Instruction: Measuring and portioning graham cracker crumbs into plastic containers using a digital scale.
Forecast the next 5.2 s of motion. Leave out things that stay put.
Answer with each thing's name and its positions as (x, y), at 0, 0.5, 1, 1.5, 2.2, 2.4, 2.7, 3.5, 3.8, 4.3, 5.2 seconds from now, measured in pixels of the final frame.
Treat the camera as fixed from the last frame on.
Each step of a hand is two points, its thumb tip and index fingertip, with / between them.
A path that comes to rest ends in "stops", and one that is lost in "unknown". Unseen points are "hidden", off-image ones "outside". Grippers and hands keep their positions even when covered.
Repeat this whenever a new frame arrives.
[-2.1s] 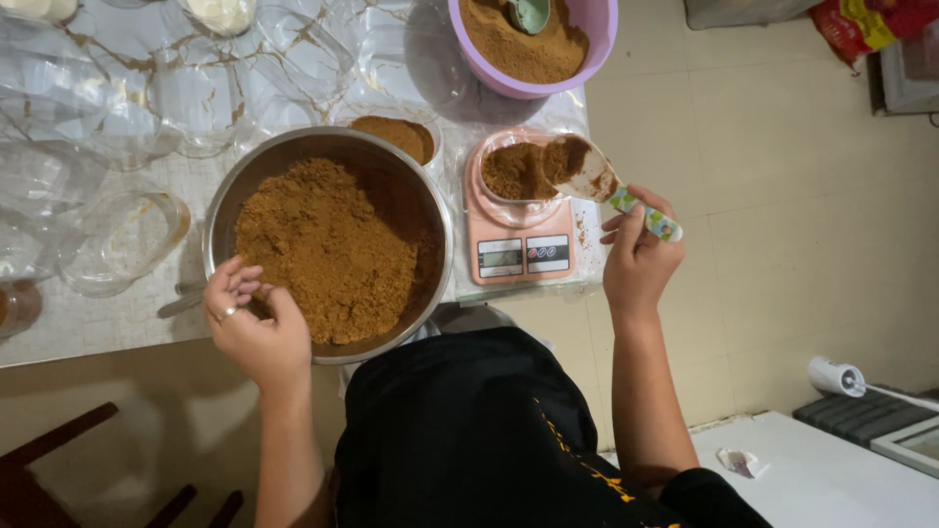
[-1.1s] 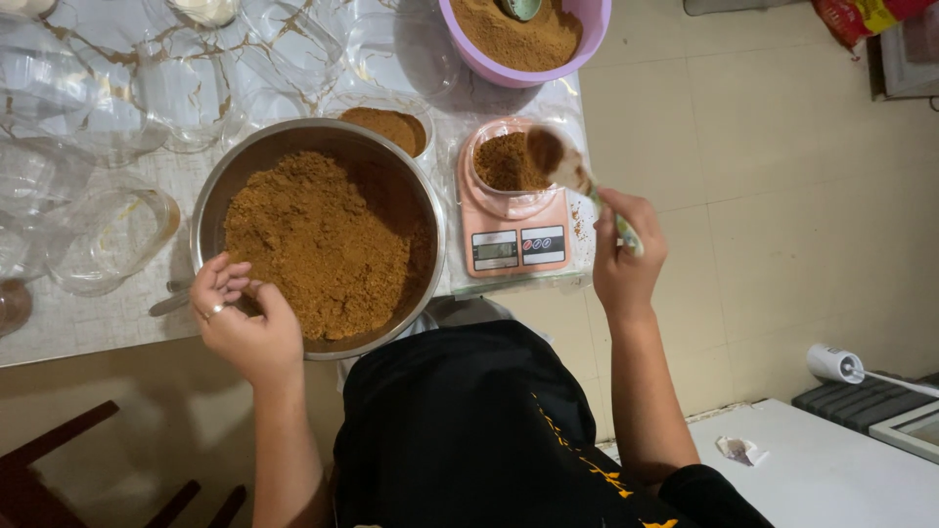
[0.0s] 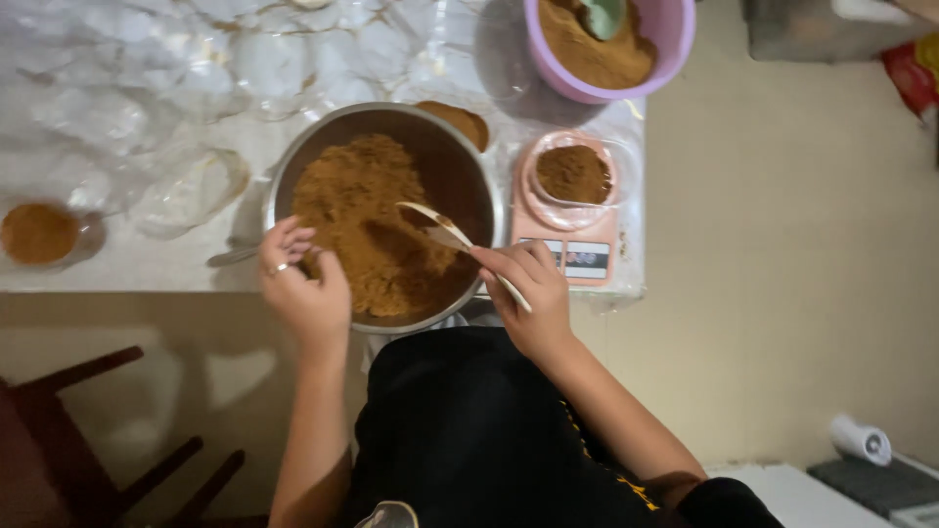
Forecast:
white rice paddle with green patterned handle: (461, 246) (432, 255) (508, 234) (661, 201) (659, 198) (660, 198) (659, 196) (665, 195) (668, 196) (688, 194) (449, 254)
left hand: (318, 249)/(288, 219) (322, 248)/(294, 220) (321, 246)/(294, 218) (323, 245)/(302, 218) (324, 246)/(308, 218) (324, 247)/(307, 219) (323, 248)/(307, 219) (322, 247)/(305, 220) stops
right hand: (483, 269)/(477, 250) (441, 265)/(435, 255) (558, 228)/(538, 227) (703, 215)/(686, 204) (695, 214)/(683, 201) (694, 215)/(683, 202) (692, 216)/(685, 202) (690, 218)/(687, 204) (693, 219)/(689, 206) (726, 221)/(716, 206) (570, 251)/(575, 233)

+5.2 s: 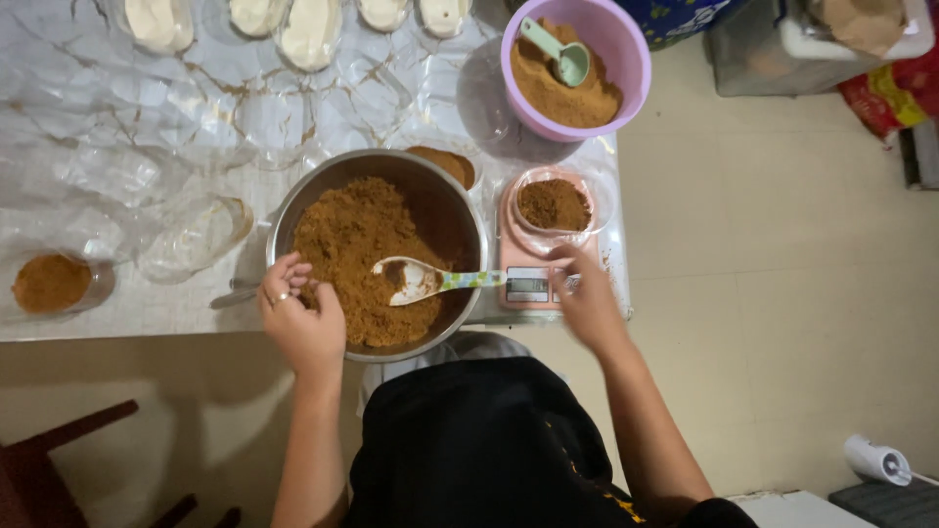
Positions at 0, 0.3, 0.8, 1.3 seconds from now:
clear oval plastic container with crumbs: (556, 204) (559, 205) (585, 209) (513, 203)
left hand: (318, 282)/(294, 254) (317, 281)/(296, 256) (322, 280)/(296, 254) (222, 301)/(194, 297)
right hand: (551, 271)/(555, 254) (603, 214)/(620, 210) (626, 222)/(629, 209) (566, 221)/(567, 194)

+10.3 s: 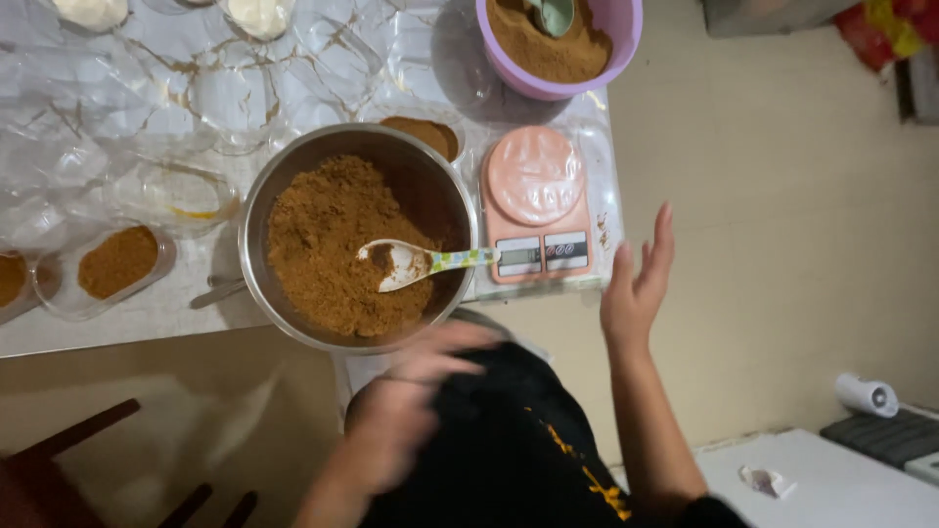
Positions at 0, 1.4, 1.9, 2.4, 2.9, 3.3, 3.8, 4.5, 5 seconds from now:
empty clear oval plastic container: (461, 70) (461, 70) (461, 70) (461, 70) (461, 70) (461, 70) (430, 31) (415, 38) (520, 148)

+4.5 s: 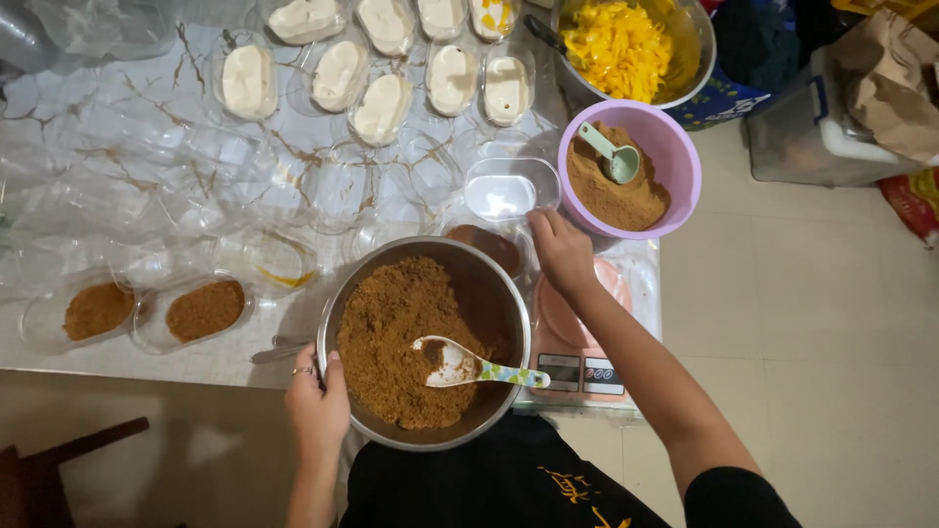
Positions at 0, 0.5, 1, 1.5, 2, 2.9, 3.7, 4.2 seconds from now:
white rice paddle with green patterned handle: (477, 368) (477, 368) (477, 368) (477, 368) (477, 368) (421, 347) (426, 389) (418, 359)
empty clear oval plastic container: (512, 189) (594, 297) (591, 309) (592, 309) (589, 298) stops
left hand: (334, 355)/(326, 346) (330, 355)/(297, 334) (325, 356)/(293, 336) (328, 355)/(298, 337) (316, 352)/(295, 337) (313, 326)/(294, 306) (317, 335)/(310, 312) (312, 336)/(309, 314)
right hand: (535, 230)/(531, 219) (618, 320)/(619, 313) (616, 339)/(616, 332) (618, 336)/(620, 322) (550, 375)/(551, 354) (453, 368)/(454, 362) (432, 444)/(436, 386) (437, 376)/(434, 360)

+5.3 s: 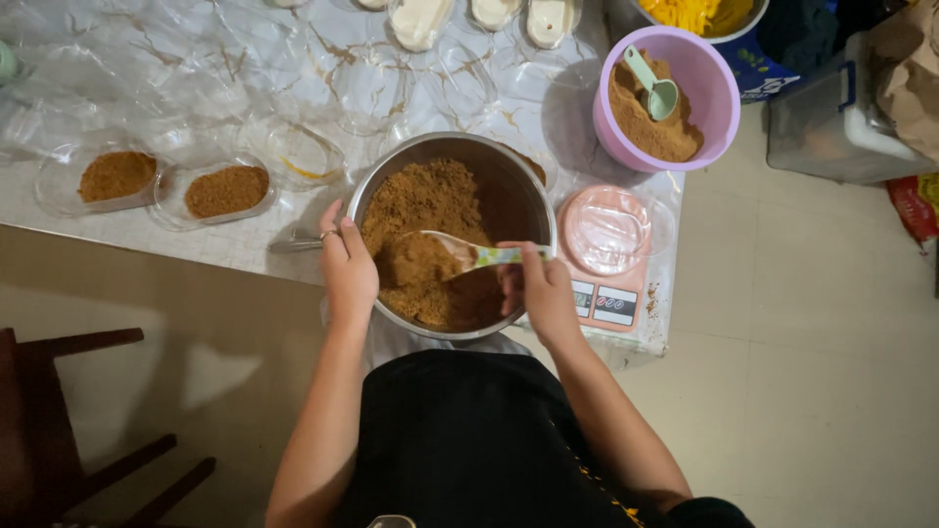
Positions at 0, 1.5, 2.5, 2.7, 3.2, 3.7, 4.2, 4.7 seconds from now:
white rice paddle with green patterned handle: (472, 257) (507, 257) (507, 257) (507, 257) (507, 257) (507, 257) (507, 257) (493, 250)
empty clear oval plastic container: (610, 229) (719, 226) (648, 228) (619, 233) stops
right hand: (529, 244)/(500, 252) (742, 274)/(745, 270) (658, 263)/(661, 258) (633, 259)/(635, 255) (632, 257)/(631, 256) (636, 258)/(636, 255) (626, 268)/(653, 249) (521, 259)/(516, 251)

